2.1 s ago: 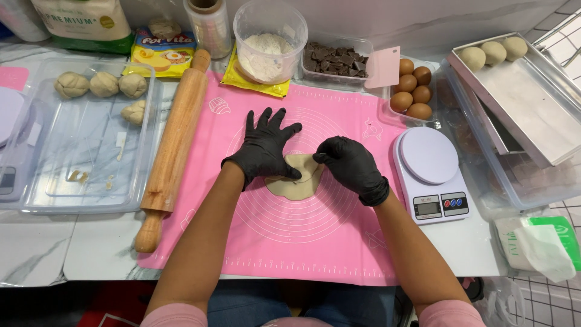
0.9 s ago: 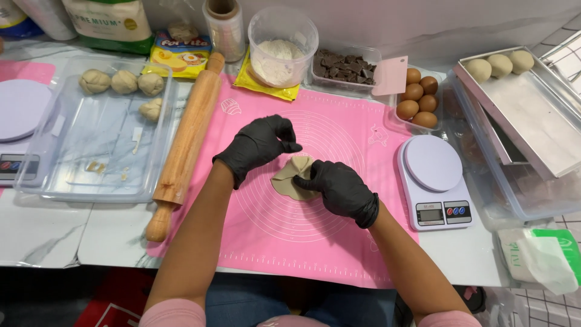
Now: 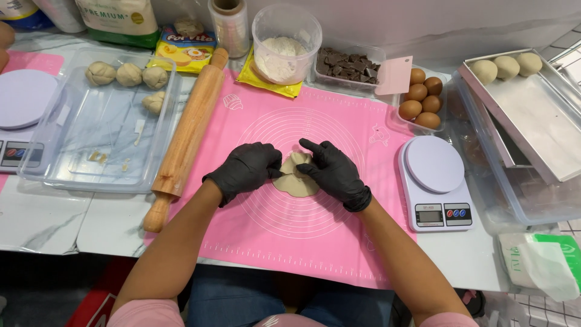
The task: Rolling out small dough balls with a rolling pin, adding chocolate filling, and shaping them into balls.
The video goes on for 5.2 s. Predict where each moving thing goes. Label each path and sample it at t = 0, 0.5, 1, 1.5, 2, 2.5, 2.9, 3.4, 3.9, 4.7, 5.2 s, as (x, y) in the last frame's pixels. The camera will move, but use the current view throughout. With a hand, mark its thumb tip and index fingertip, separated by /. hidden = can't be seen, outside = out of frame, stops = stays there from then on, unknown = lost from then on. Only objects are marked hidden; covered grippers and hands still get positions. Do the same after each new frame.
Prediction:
piece of pale dough: (296, 175) (305, 176) (306, 175) (306, 174) (308, 172) (307, 168) (306, 168) (317, 172) (319, 170) (299, 164) (297, 162)
left hand: (282, 177)/(273, 170) (308, 162)/(301, 160) (312, 163)/(301, 148) (285, 192)/(297, 180) (300, 193)/(304, 184) (306, 162)/(302, 153) (306, 160)/(298, 146) (317, 204)/(313, 179) (319, 179)/(308, 178) (301, 162)/(290, 155) (311, 165)/(295, 142)
right hand: (301, 167)/(303, 141) (311, 153)/(308, 137) (314, 152)/(309, 137) (314, 153)/(308, 139) (312, 154)/(307, 142) (315, 154)/(305, 144) (314, 155)/(304, 145) (325, 146)/(316, 138) (324, 146)/(315, 138) (303, 155)/(310, 134) (304, 151)/(311, 127)

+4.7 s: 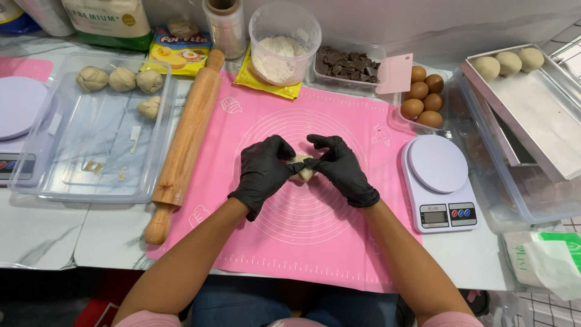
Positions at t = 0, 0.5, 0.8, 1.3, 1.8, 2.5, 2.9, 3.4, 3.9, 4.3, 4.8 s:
piece of pale dough: (301, 169) (299, 167) (303, 166) (310, 173) (301, 180) (311, 169) (317, 164) (327, 152) stops
left hand: (303, 167)/(292, 160) (313, 170)/(296, 147) (314, 181)/(302, 157) (315, 172)/(321, 158) (287, 143)/(273, 108) (294, 136)/(273, 106) (294, 126)/(276, 101) (313, 122)/(309, 106) (338, 156)/(332, 148) (336, 153)/(333, 153) (343, 158)/(339, 152)
right hand: (305, 161)/(312, 138) (306, 156)/(312, 131) (330, 137)/(324, 128) (326, 142)/(317, 138) (303, 170)/(298, 148) (296, 180)/(292, 157) (300, 174)/(298, 146) (307, 153)/(312, 135) (307, 160)/(314, 126) (311, 158)/(319, 132) (316, 145)/(317, 128)

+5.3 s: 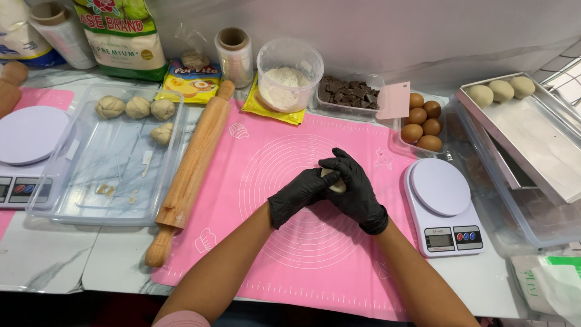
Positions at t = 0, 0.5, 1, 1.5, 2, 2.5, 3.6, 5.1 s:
left hand: (343, 176)/(342, 178) (345, 182)/(347, 179) (345, 194)/(347, 180) (348, 190)/(343, 178) (352, 190)/(344, 170) (348, 181)/(347, 176) (347, 183)/(343, 178) (335, 171)/(334, 150)
right hand: (316, 185)/(321, 163) (315, 189)/(318, 168) (314, 198)/(317, 162) (321, 182)/(328, 162) (323, 182)/(334, 157) (323, 181)/(331, 163) (325, 171)/(327, 159) (325, 175)/(327, 155)

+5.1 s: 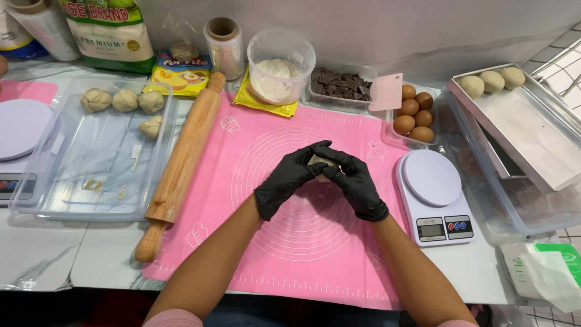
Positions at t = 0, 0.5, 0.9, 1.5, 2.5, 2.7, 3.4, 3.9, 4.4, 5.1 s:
piece of pale dough: (322, 167) (324, 156) (325, 172) (328, 173) (331, 167) (331, 165) (332, 165) (328, 166) (333, 169) (339, 168)
left hand: (328, 163)/(326, 142) (325, 153)/(319, 133) (337, 171)/(331, 158) (346, 176)/(340, 158) (338, 171)/(343, 165) (338, 177)/(339, 157) (340, 165)/(336, 154) (343, 174)/(334, 154) (341, 170)/(330, 154) (336, 157)/(333, 150)
right hand: (317, 167)/(319, 147) (312, 174)/(329, 132) (309, 161)/(325, 142) (321, 165)/(325, 150) (303, 183)/(327, 144) (305, 177)/(329, 140) (311, 167)/(326, 139) (314, 160)/(323, 140) (313, 162)/(328, 142) (317, 164)/(328, 146)

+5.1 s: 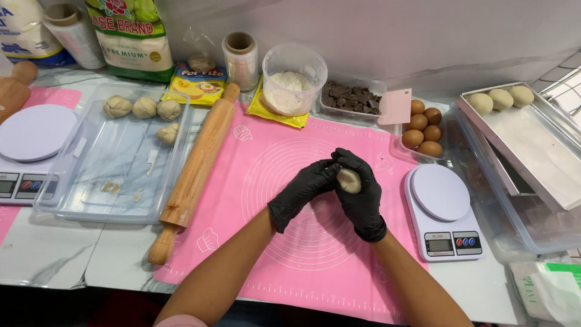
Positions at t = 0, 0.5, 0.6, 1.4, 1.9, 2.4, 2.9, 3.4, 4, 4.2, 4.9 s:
piece of pale dough: (349, 180) (333, 174) (333, 175) (343, 181) (343, 178) (343, 180) (343, 176) (343, 178) (305, 166) (310, 173) (314, 186)
left hand: (346, 169)/(343, 162) (346, 178)/(340, 163) (347, 180)/(342, 166) (349, 179)/(343, 176) (356, 184)/(353, 179) (356, 179)/(351, 177) (354, 173)/(348, 163) (354, 175)/(346, 160) (316, 153)/(325, 157) (333, 161)/(336, 157) (321, 161)/(325, 150)
right hand: (328, 175)/(339, 158) (320, 183)/(333, 152) (319, 182)/(333, 151) (325, 180)/(335, 155) (328, 179)/(338, 155) (325, 170)/(338, 150) (326, 177)/(341, 154) (329, 176)/(344, 154) (349, 168)/(366, 137) (346, 167)/(358, 140) (355, 163)/(350, 145)

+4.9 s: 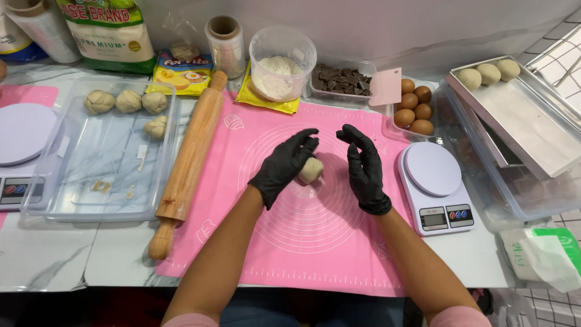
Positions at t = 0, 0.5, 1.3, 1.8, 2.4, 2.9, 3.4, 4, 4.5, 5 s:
piece of pale dough: (310, 170) hidden hidden hidden (319, 176) (307, 181) (302, 180) (305, 177) (305, 177) (300, 173)
left hand: (316, 144)/(319, 133) (246, 112)/(248, 111) (262, 126)/(262, 123) (261, 129)/(263, 122) (271, 135)/(269, 126) stops
right hand: (351, 143)/(345, 126) (271, 165)/(278, 132) (269, 202)/(277, 167) (250, 205)/(268, 161) (300, 182)/(310, 167) (304, 138)/(301, 144) (283, 157)/(300, 121) (307, 143)/(286, 132) (303, 169)/(294, 154) (294, 146)/(292, 124)

